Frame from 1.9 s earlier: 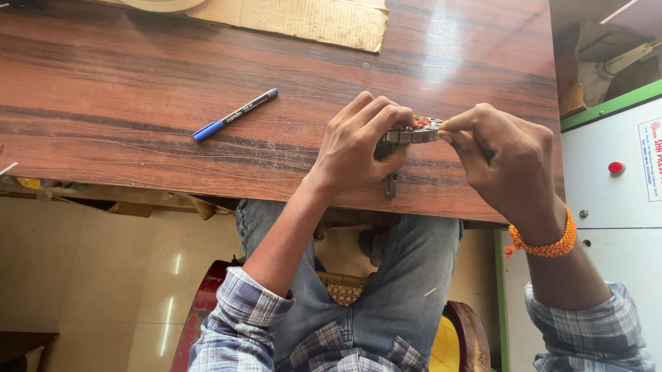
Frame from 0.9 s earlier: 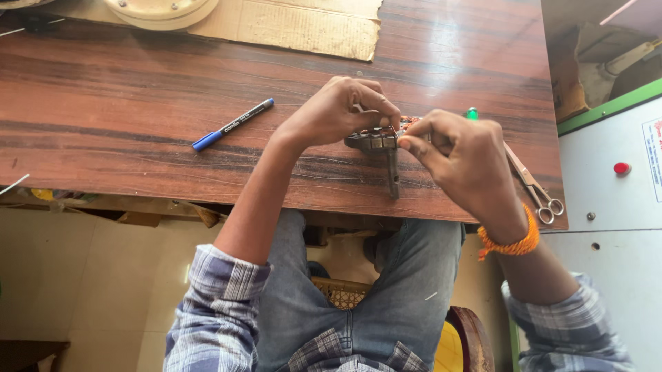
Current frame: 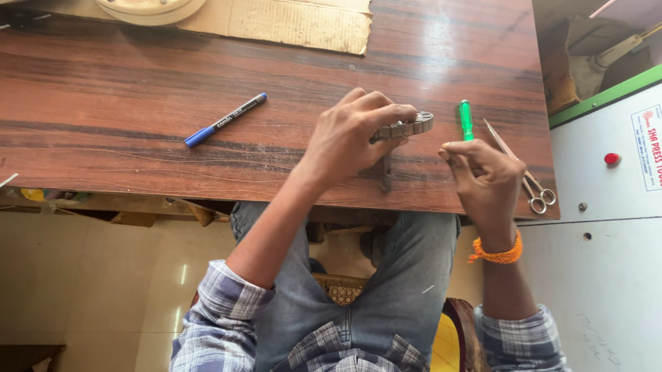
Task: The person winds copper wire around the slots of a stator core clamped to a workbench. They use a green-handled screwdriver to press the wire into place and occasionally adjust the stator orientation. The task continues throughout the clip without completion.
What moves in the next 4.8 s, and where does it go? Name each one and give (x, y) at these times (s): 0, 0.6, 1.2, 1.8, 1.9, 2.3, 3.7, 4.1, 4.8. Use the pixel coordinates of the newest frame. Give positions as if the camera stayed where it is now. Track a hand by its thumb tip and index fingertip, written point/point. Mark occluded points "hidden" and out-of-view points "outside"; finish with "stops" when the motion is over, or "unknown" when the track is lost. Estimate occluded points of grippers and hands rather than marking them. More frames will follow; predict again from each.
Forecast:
slotted stator core with shaft: (397, 126) (377, 130) (382, 128) (404, 115) (415, 105) (430, 90) (395, 108) (396, 111) (374, 112)
thin copper wire: (439, 151) (393, 113) (411, 123) (441, 115) (446, 141) (464, 142) (403, 70) (394, 68) (380, 133)
left hand: (406, 138)/(413, 110) (381, 141)/(373, 116) (384, 140)/(379, 117) (403, 137)/(401, 102) (414, 129)/(409, 96) (426, 116)/(428, 83) (395, 130)/(389, 103) (396, 87)/(388, 77) (370, 110)/(384, 100)
right hand: (446, 147)/(445, 143) (399, 105)/(399, 102) (422, 118)/(415, 114) (456, 116)/(451, 110) (465, 148)/(462, 140) (474, 143)/(467, 138) (407, 59)/(403, 55) (398, 58)/(400, 56) (383, 147)/(385, 148)

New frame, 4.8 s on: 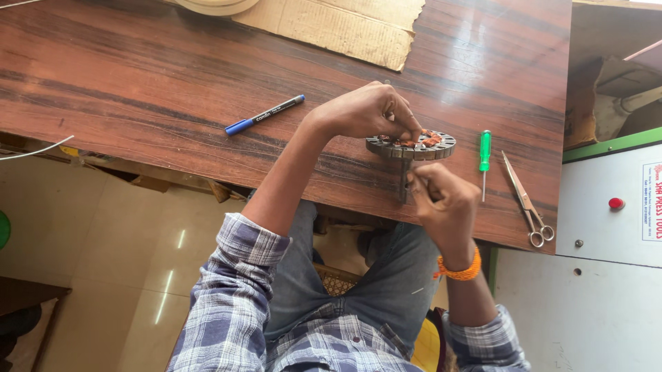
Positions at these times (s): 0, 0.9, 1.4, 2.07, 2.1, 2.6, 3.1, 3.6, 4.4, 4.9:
slotted stator core with shaft: (410, 144) (421, 156) (418, 152) (419, 153) (419, 153) (418, 148) (402, 148) (417, 155) (420, 155) (420, 150)
thin copper wire: (412, 163) (451, 155) (437, 137) (438, 136) (438, 133) (411, 109) (409, 155) (426, 196) (438, 131) (422, 111)
left hand: (407, 141)/(420, 136) (416, 167)/(428, 139) (414, 166)/(422, 140) (413, 169)/(420, 142) (413, 169)/(420, 141) (420, 132)/(413, 104) (406, 144)/(419, 137) (423, 170)/(432, 144) (415, 172)/(425, 145) (430, 129)/(417, 98)
right hand: (413, 175)/(414, 176) (459, 152)/(460, 151) (442, 130)/(444, 128) (446, 131)/(447, 128) (446, 127)/(447, 124) (418, 101)/(418, 99) (413, 164)/(416, 160) (434, 197)/(429, 196) (444, 125)/(446, 128) (428, 106)/(427, 106)

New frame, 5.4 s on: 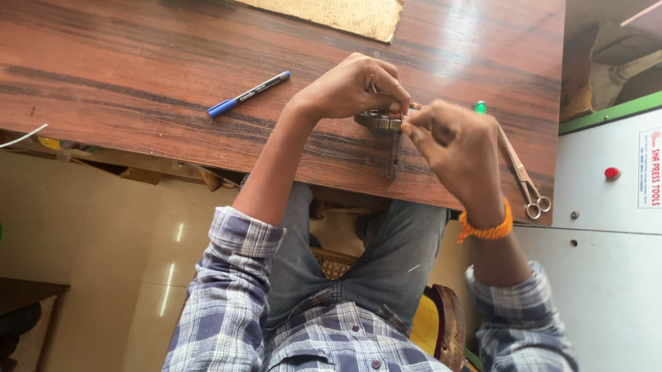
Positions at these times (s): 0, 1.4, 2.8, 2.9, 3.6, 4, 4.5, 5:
slotted stator core with shaft: (391, 119) (411, 122) (411, 117) (410, 118) (399, 119) (403, 120) (414, 125) (411, 122)
thin copper wire: (402, 118) (446, 165) (414, 77) (413, 77) (399, 134) (406, 172) (445, 139) (423, 85)
left hand: (398, 108)/(410, 105) (411, 138)/(419, 112) (413, 99)/(406, 78) (419, 96)/(408, 56) (403, 113)/(416, 103) (410, 141)/(417, 111) (409, 142)/(419, 111) (419, 144)/(415, 108)
right hand: (410, 124)/(412, 121) (450, 161)/(452, 161) (422, 69)/(418, 68) (422, 70)/(418, 69) (401, 145)/(405, 142) (408, 171)/(409, 172) (451, 137)/(455, 135) (430, 75)/(429, 78)

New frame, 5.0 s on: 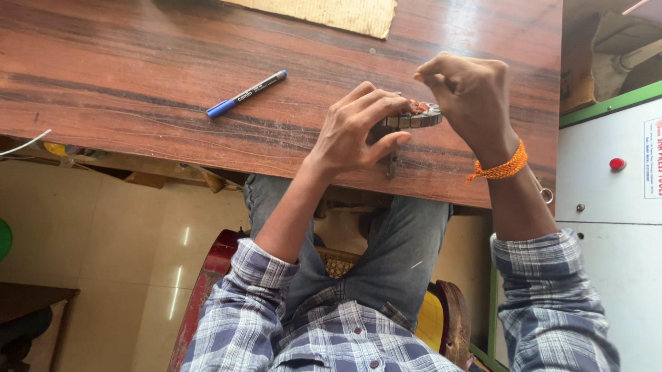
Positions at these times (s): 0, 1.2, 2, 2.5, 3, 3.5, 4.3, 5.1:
slotted stator core with shaft: (403, 115) (407, 114) (403, 119) (403, 119) (406, 115) (388, 119) (410, 120) (404, 124)
thin copper wire: (416, 79) (423, 156) (426, 119) (423, 114) (405, 82) (396, 130) (453, 149) (429, 124)
left hand: (412, 137)/(407, 102) (411, 130)/(416, 102) (403, 134)/(410, 103) (405, 133)/(411, 104) (412, 90)/(405, 78) (398, 109)/(406, 98) (416, 136)/(423, 109) (405, 137)/(412, 112)
right hand: (422, 69)/(421, 72) (433, 154)/(427, 153) (429, 116)/(435, 115) (429, 108)/(433, 108) (407, 76)/(416, 74) (398, 134)/(404, 130) (459, 146)/(462, 146) (432, 117)/(441, 121)

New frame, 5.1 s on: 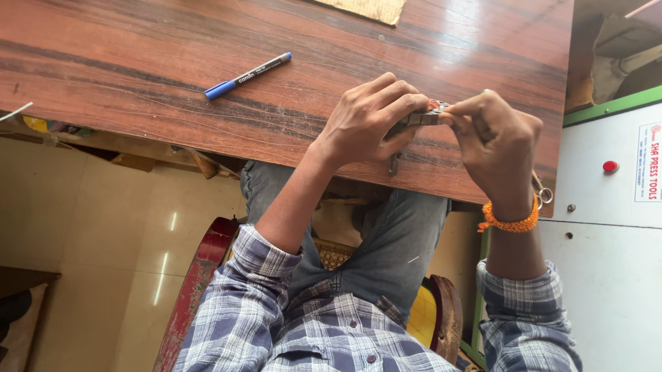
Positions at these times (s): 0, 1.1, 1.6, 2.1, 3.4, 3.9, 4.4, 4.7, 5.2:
thin copper wire: (441, 115) (410, 106) (392, 166) (456, 141) (427, 70) (405, 135) (446, 154) (450, 130) (431, 79)
left hand: (414, 128)/(424, 101) (412, 102)/(421, 94) (421, 126)/(435, 90) (413, 135)/(429, 107) (425, 89)/(436, 83) (410, 111)/(421, 101) (418, 135)/(429, 110) (419, 135)/(426, 108) (424, 138)/(418, 97)
right hand: (445, 108)/(454, 112) (414, 116)/(423, 113) (403, 171)/(396, 167) (463, 139)/(466, 138) (432, 63)/(438, 62) (404, 140)/(409, 140) (453, 154)/(451, 153) (453, 128)/(458, 130) (438, 75)/(444, 76)

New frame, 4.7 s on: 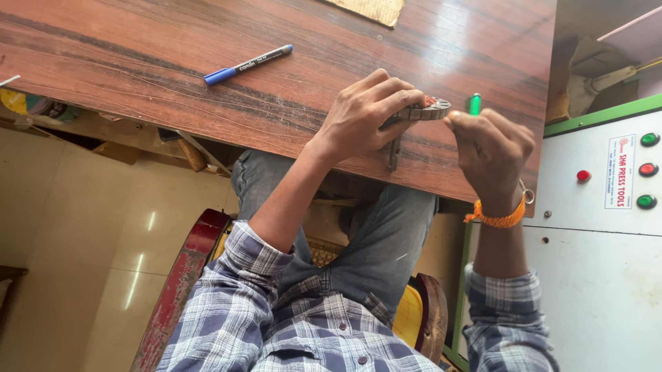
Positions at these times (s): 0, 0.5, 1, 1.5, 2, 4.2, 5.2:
slotted stator core with shaft: (413, 110) (411, 107) (410, 109) (410, 105) (409, 106) (381, 93) (381, 93)
thin copper wire: (446, 118) (428, 68) (422, 81) (414, 119) (414, 129) (393, 142) (422, 153)
left hand: (415, 122)/(424, 95) (421, 123)/(417, 83) (416, 90)/(426, 79) (408, 98)/(422, 88) (412, 101)/(423, 95) unknown
right hand: (449, 116)/(453, 118) (435, 64)/(441, 65) (424, 73)/(431, 70) (418, 126)/(420, 124) (418, 136)/(419, 133) (397, 147)/(399, 141) (422, 155)/(425, 151)

